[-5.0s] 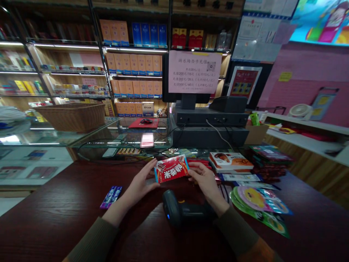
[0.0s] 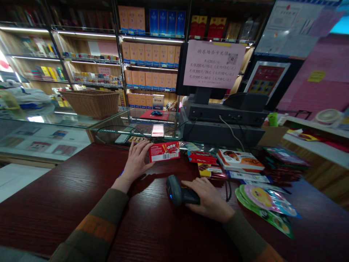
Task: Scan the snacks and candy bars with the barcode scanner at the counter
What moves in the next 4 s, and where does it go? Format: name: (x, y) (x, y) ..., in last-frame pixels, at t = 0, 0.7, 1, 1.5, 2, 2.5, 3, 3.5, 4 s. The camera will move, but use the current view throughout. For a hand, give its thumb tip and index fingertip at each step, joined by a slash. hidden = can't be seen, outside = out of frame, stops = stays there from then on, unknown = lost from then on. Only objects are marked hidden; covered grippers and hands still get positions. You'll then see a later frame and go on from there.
red snack packet: (164, 151) (167, 154) (170, 157) (171, 155) (157, 149) (138, 153) (128, 157) (122, 158) (118, 156)
left hand: (153, 160)/(152, 144) (155, 162)/(155, 145) (157, 163)/(158, 147) (156, 161)/(159, 146) (149, 149)/(147, 143) (126, 149)/(125, 143) (118, 156)/(115, 151) (108, 157)/(108, 153) (103, 157)/(107, 152)
right hand: (188, 203)/(182, 185) (191, 156)/(189, 156) (189, 148)/(184, 155) (186, 150)/(183, 154) unknown

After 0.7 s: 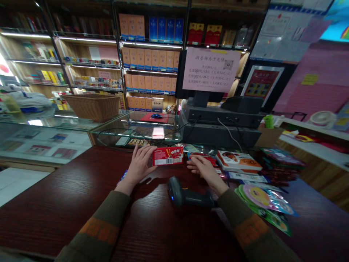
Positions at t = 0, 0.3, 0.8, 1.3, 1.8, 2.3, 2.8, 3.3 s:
red snack packet: (168, 156) (171, 159) (172, 157) (158, 151) (140, 155) (129, 159) (123, 161) (119, 158)
left hand: (157, 163)/(157, 147) (158, 164)/(160, 149) (157, 163)/(160, 148) (151, 151)/(148, 145) (128, 151)/(127, 146) (120, 159)/(117, 153) (110, 159)/(110, 155) (104, 160)/(108, 154)
right hand: (192, 158)/(189, 157) (189, 150)/(184, 157) (186, 151)/(183, 155) unknown

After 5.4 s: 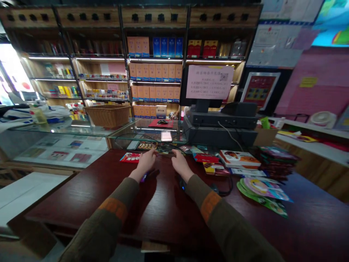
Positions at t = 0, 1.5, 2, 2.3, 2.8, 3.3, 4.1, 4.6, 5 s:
red snack packet: (207, 158) (206, 156) (205, 157) (204, 154) (195, 153) (191, 151) (197, 156) (196, 158) (192, 161)

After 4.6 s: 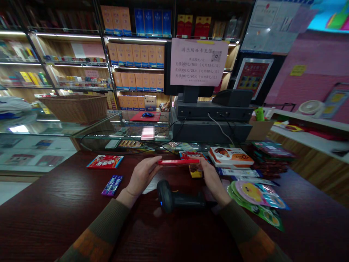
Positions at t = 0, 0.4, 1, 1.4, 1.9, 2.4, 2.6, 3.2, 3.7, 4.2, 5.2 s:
black barcode scanner: (177, 199) (177, 199) (177, 199) (177, 199) (177, 199) (177, 199) (175, 198) (176, 191) (177, 187) (178, 187) (176, 196)
red snack packet: (179, 162) (174, 166) (173, 164) (174, 165) (173, 164) (163, 159) (158, 156) stops
left hand: (160, 167)/(161, 158) (160, 161)/(161, 155) (159, 159)/(157, 153) (162, 175)/(166, 153) (160, 170)/(165, 154) (151, 166)/(156, 150) (145, 164)/(150, 148) stops
right hand: (201, 158)/(190, 158) (192, 164)/(191, 152) (187, 174)/(184, 155) (188, 174)/(185, 157) (187, 174)/(181, 156) (181, 188)/(178, 167) (179, 213)/(175, 184) (181, 199)/(176, 186) (181, 195)/(177, 184) (181, 194)/(178, 184) (179, 211)/(171, 188)

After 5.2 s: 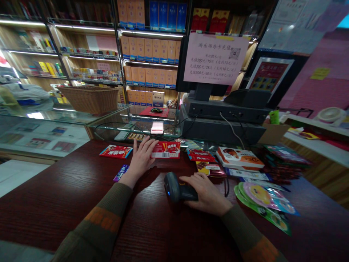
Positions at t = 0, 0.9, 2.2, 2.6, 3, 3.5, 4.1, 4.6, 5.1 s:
red snack packet: (165, 149) (171, 152) (164, 144) (148, 146) (134, 148) (120, 152) (116, 151) stops
left hand: (153, 156)/(158, 141) (157, 156)/(163, 143) (151, 145)/(148, 139) (137, 150)/(135, 143) (116, 154)/(119, 148) (108, 155)/(108, 152) (99, 157)/(103, 150) stops
right hand: (186, 203)/(180, 181) (190, 147)/(185, 154) (173, 154)/(177, 141) (160, 158)/(162, 141) (143, 158)/(146, 141) (128, 162)/(133, 147) (124, 161)/(130, 144) stops

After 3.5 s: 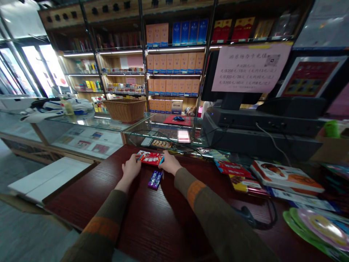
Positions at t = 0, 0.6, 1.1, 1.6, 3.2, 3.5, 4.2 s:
left hand: (141, 160)/(140, 157) (134, 161)/(136, 155) (133, 161)/(135, 155) (133, 161)/(134, 154) (181, 161)/(185, 158) unknown
right hand: (159, 168)/(162, 154) (154, 167)/(158, 150) (154, 165)/(159, 151) (154, 166)/(158, 152) (210, 167)/(206, 157) (227, 166)/(222, 157) (245, 168)/(243, 167)

